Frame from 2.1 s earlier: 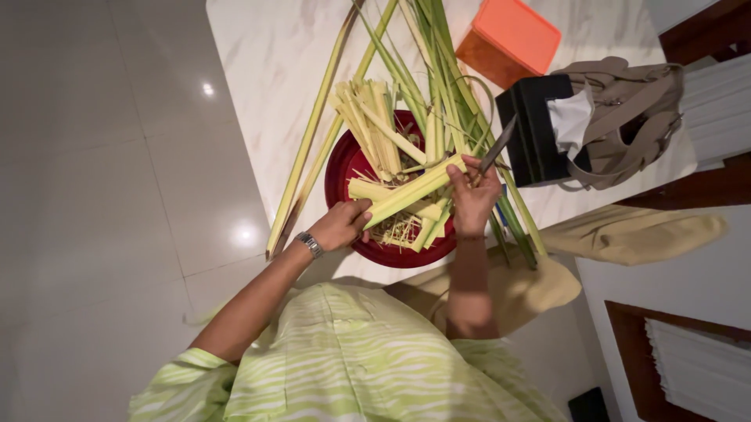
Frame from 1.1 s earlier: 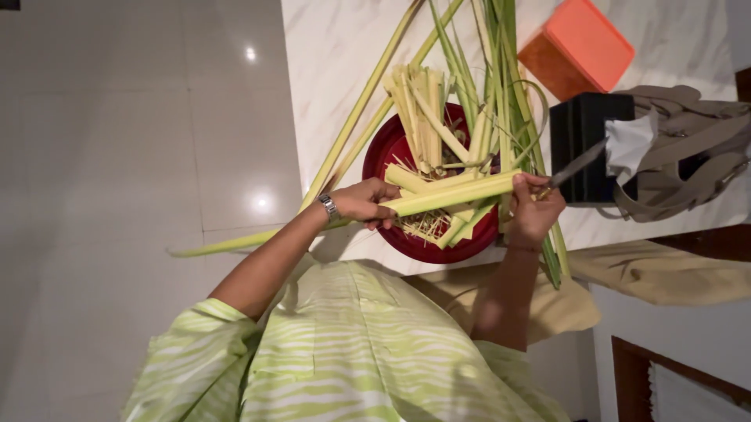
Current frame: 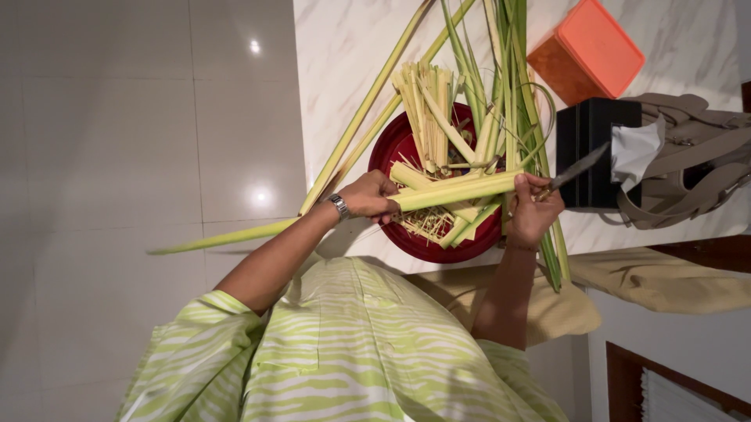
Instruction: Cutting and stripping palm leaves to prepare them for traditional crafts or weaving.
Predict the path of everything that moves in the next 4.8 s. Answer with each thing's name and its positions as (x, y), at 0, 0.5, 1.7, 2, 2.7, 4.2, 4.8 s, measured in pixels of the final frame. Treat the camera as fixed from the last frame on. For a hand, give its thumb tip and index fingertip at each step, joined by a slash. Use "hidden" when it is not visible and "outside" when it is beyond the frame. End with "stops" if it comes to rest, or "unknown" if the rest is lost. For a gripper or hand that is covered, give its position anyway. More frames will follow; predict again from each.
small knife: (573, 171) (447, 190) (411, 191) (410, 189) (404, 186) (451, 201) (452, 197)
long yellow-green palm leaf: (334, 217) (330, 209) (350, 216) (346, 214) (279, 209) (259, 243) (291, 226)
short palm leaf strip: (458, 188) (434, 190) (449, 185) (449, 185) (449, 185) (449, 185) hidden
short yellow-green palm leaf strip: hidden hidden hidden hidden (465, 214) (444, 205) (435, 218)
left hand: (397, 207)/(397, 210) (394, 190)/(390, 198) (400, 187)/(403, 193) (402, 190)/(405, 198) (396, 195)/(391, 193) (380, 187)/(382, 191) (392, 195)/(401, 192)
right hand: (519, 175)/(526, 177) (457, 196)/(435, 193) (418, 212)/(416, 189) (422, 208)/(465, 176) (412, 200)/(414, 187) (446, 229)/(457, 221) (457, 215)/(460, 209)

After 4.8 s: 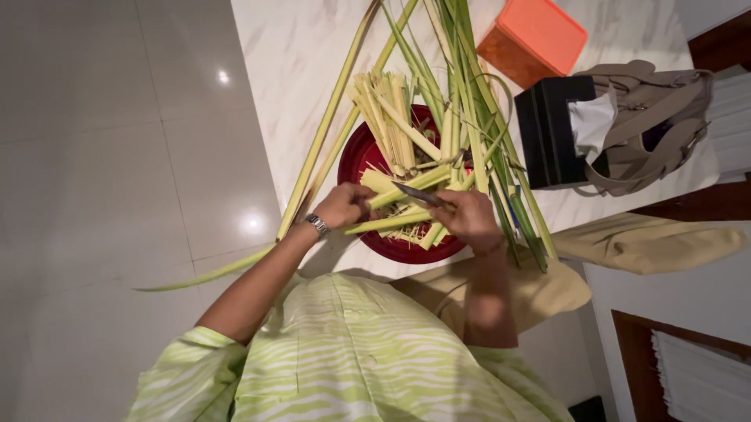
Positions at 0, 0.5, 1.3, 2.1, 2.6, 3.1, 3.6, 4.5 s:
small knife: (422, 196) (463, 154) (480, 156) (511, 153) (434, 186) (372, 205) stops
long yellow-green palm leaf: (270, 250) (242, 283) (326, 246) (305, 243) (282, 244) (312, 231) (331, 236) (331, 237)
short yellow-green palm leaf strip: (393, 222) (418, 211) (419, 213) (421, 209) (403, 197) (409, 190) stops
left hand: (366, 203)/(374, 199) (377, 210)/(381, 214) (381, 208)/(378, 218) (366, 220)/(369, 221) (357, 208)/(354, 208) (367, 207)/(360, 217) (367, 209)/(368, 210) (370, 210)/(371, 214)
right hand: (430, 212)/(433, 206) (435, 174)/(445, 164) (442, 175)/(448, 168) (468, 170)/(476, 164) (443, 186)/(426, 188) (384, 217)/(375, 208) (385, 219)/(374, 208) (389, 227)/(383, 208)

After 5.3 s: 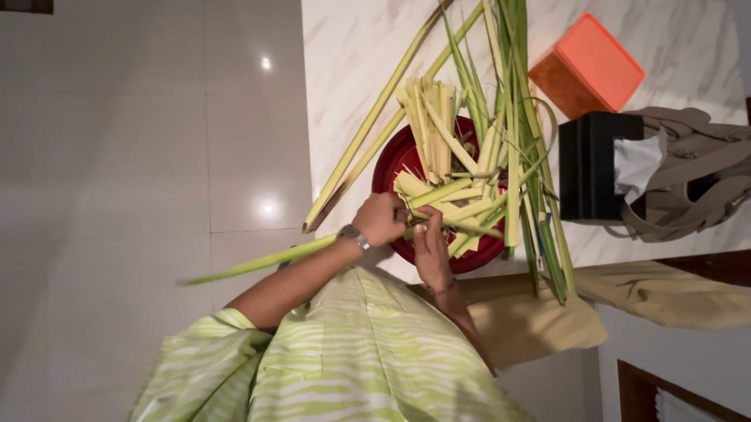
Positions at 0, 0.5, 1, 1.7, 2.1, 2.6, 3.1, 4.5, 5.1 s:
small knife: (414, 216) (413, 197) (425, 196) (455, 201) (461, 216) (477, 222) (500, 181) (582, 181) (508, 185)
long yellow-green palm leaf: (307, 249) (242, 219) (297, 235) (346, 241) (347, 243) (329, 230) (367, 244) (381, 234) (336, 219)
short yellow-green palm leaf strip: (464, 227) (457, 239) (453, 229) (446, 216) (459, 222) (466, 225) (435, 226) (475, 212) (441, 202)
left hand: (406, 218)/(404, 217) (400, 214)/(399, 210) (405, 212)/(405, 181) (396, 195)/(393, 193) (406, 204)/(413, 182) (419, 195)/(431, 177) (441, 200)/(447, 200) (414, 223)/(414, 227) (389, 208)/(387, 199)
right hand: (419, 224)/(422, 209) (421, 212)/(422, 209) (418, 203)/(441, 179) (442, 223)/(463, 203) (454, 248)/(466, 235) (480, 236)/(487, 232) (456, 195)/(473, 181) (525, 181)/(540, 175) (513, 194)/(504, 188)

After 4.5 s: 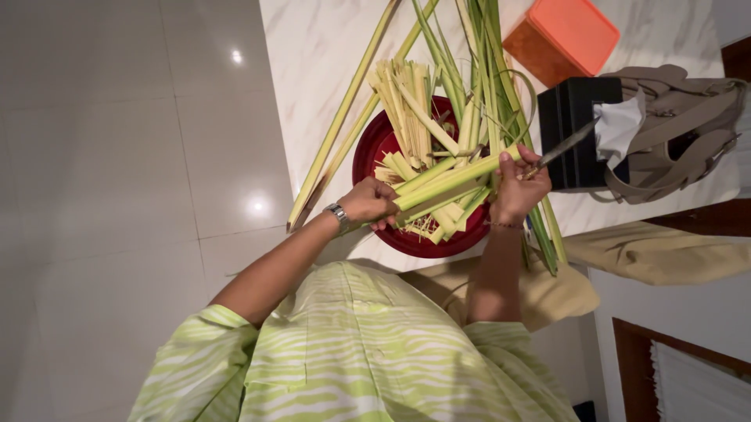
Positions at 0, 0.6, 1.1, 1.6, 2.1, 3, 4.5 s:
small knife: (561, 148) (486, 160) (394, 190) (389, 192) (397, 202) (402, 198) hidden
long yellow-green palm leaf: (364, 223) (317, 213) (384, 198) (390, 195) (385, 208) (365, 205) (522, 90)
short yellow-green palm leaf strip: (452, 191) (416, 184) hidden hidden hidden (428, 197) (428, 197)
short green palm leaf strip: hidden hidden hidden hidden hidden (444, 214) (424, 215)
left hand: (396, 208)/(396, 212) (369, 195)/(367, 187) (386, 198)/(378, 207) (384, 195)/(384, 203) (389, 194)/(393, 202) (402, 202)/(400, 200) (336, 176)/(330, 151)
right hand: (504, 154)/(519, 146) (493, 168)/(483, 163) (406, 206)/(398, 199) (400, 208)/(394, 200) (404, 219)/(414, 192) (405, 196)/(410, 189) (501, 202)/(512, 199)

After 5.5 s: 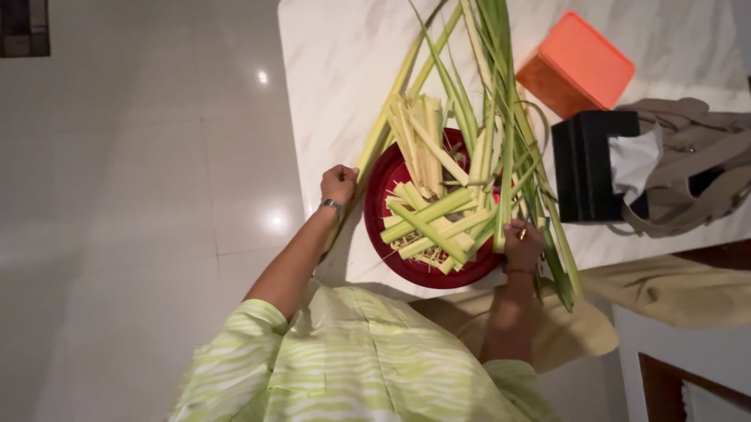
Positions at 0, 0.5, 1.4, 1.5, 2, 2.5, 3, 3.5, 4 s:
small knife: (522, 232) (516, 231) (453, 192) (444, 187) (398, 158) (485, 146) (459, 170) (494, 174) (472, 182)
long yellow-green palm leaf: (508, 147) (499, 137) (503, 163) stops
long yellow palm leaf with brown base: (399, 111) (399, 111) (376, 117) (358, 114) (385, 128) (468, 105) (450, 91) (247, 192) (302, 257)
long yellow palm leaf with brown tip: (385, 117) (352, 120) (369, 109) (360, 110) (364, 128) (386, 124) (393, 122) stops
left hand: (357, 169)/(353, 177) (340, 156)/(345, 165) (340, 182)/(336, 184) (336, 176)/(333, 175) (375, 181)/(372, 181) (376, 166)/(378, 162) (439, 155)/(441, 141) (390, 177)/(382, 172) (421, 197)/(421, 191)
right hand: (504, 225)/(511, 221) (505, 224)/(511, 227) (501, 225)/(516, 217) (489, 218)/(506, 209) (373, 174)/(377, 172) (441, 163)/(445, 155) (428, 185)/(433, 186) (455, 175)/(456, 171) (436, 185)/(470, 163)

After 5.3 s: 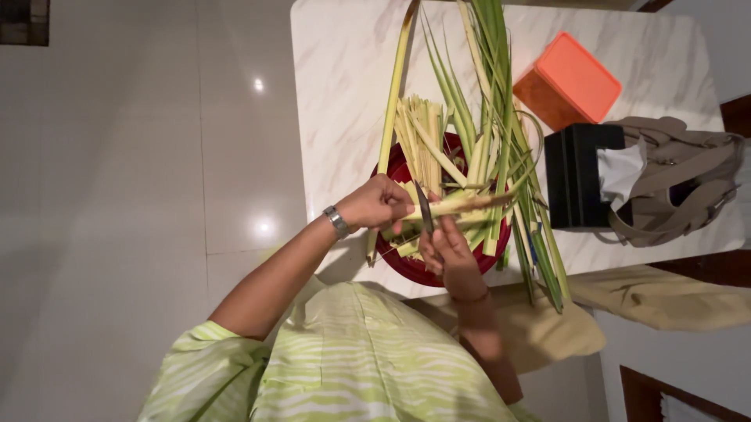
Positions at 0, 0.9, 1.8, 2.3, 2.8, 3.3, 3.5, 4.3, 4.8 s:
small knife: (425, 211) (422, 200) (488, 181) (454, 188) (422, 194) (436, 196) (423, 193) (415, 202) (417, 201)
long yellow palm leaf with brown base: (323, 260) (345, 256) (294, 263) (257, 248) (254, 165) (207, 156) (238, 203) (328, 243) (276, 273)
long yellow palm leaf with brown tip: (390, 120) (390, 120) (390, 120) (389, 121) (354, 87) (213, 143) (251, 191) (324, 251) (237, 280)
brown palm leaf end piece: hidden (406, 226) (426, 217) (470, 192) stops
left hand: (413, 208)/(414, 218) (411, 215)/(409, 223) (405, 198)/(406, 215) (362, 166)/(359, 173) (385, 199)/(398, 187) (357, 180)/(359, 177) (368, 186)/(371, 182) (400, 195)/(399, 201) (397, 203)/(399, 203)
right hand: (434, 232)/(429, 200) (435, 213)/(443, 182) (454, 202)/(459, 193) (371, 226)/(385, 215) (398, 214)/(401, 207) (423, 209)/(408, 201) (440, 206)/(417, 191) (422, 219)/(422, 194) (419, 214)/(409, 220)

